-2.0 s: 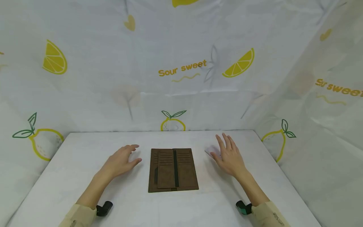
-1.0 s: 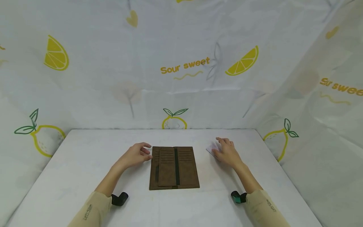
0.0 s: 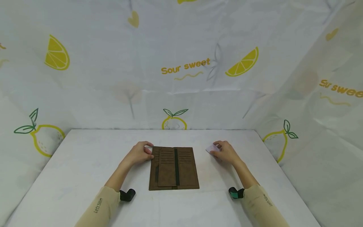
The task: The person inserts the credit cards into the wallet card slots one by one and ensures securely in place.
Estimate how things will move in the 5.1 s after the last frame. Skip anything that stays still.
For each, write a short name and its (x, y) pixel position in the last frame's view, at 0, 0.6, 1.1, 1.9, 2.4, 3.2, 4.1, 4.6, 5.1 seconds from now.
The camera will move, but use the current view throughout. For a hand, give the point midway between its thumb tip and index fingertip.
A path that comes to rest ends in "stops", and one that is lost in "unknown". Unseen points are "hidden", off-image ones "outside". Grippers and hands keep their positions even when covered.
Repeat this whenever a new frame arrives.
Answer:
pale pink patterned card: (213, 149) (213, 150) (210, 149) (195, 150) (188, 152) (186, 154) (186, 157) (185, 160) (186, 162)
right hand: (217, 149) (218, 146) (215, 142) (203, 143) (197, 145) (194, 149) (194, 155) (194, 158) (195, 162)

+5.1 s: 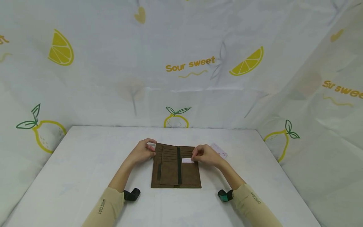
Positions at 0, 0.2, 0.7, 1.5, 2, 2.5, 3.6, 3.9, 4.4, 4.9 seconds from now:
pale pink patterned card: (219, 151) (219, 151) (219, 151) (219, 151) (215, 149) (215, 148) (212, 148) (201, 145) (190, 145) (181, 146)
right hand: (197, 160) (197, 161) (197, 158) (215, 144) (217, 147) (218, 147) (217, 138) (209, 137) (200, 138) (190, 139)

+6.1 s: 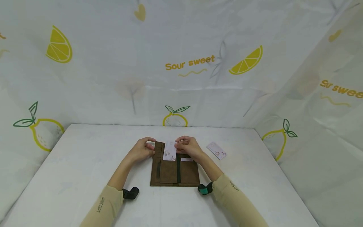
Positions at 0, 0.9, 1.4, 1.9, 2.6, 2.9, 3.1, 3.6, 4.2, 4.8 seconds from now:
pale pink patterned card: (170, 151) (169, 152) (169, 153) (168, 155) (168, 157) stops
right hand: (180, 144) (178, 147) (178, 150) (177, 152) (177, 156) (177, 157) (177, 158) (177, 157) (179, 152) (199, 144)

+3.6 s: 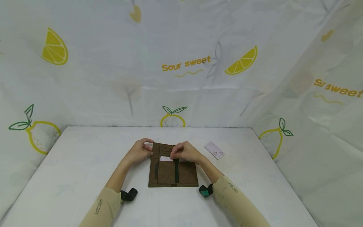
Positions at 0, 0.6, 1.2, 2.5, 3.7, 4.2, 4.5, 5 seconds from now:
pale pink patterned card: (214, 150) (214, 150) hidden (213, 149) (214, 147) (207, 146) (202, 145) (195, 145)
right hand: (174, 158) (177, 152) (197, 144) (215, 146) (219, 139) (213, 138) (209, 137) (202, 138)

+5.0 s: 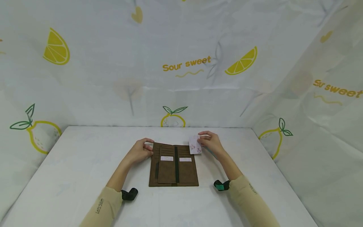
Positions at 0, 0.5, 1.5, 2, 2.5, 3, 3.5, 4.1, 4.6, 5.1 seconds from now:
pale pink patterned card: (195, 145) (190, 146) (185, 148) (185, 148) (185, 149) (185, 151) (184, 152) stops
right hand: (203, 138) (197, 139) (192, 142) (193, 143) (193, 145) (193, 147) (193, 150) (194, 153) stops

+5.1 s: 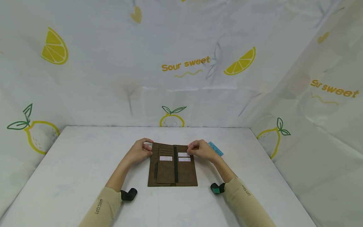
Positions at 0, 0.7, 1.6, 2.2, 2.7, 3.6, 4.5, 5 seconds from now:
blue card: (216, 149) (216, 149) (216, 149) (213, 150) (213, 150) (210, 148) (196, 143) (188, 141)
right hand: (192, 153) (193, 149) (205, 142) (215, 143) (215, 146) (215, 140) (204, 135) (196, 135)

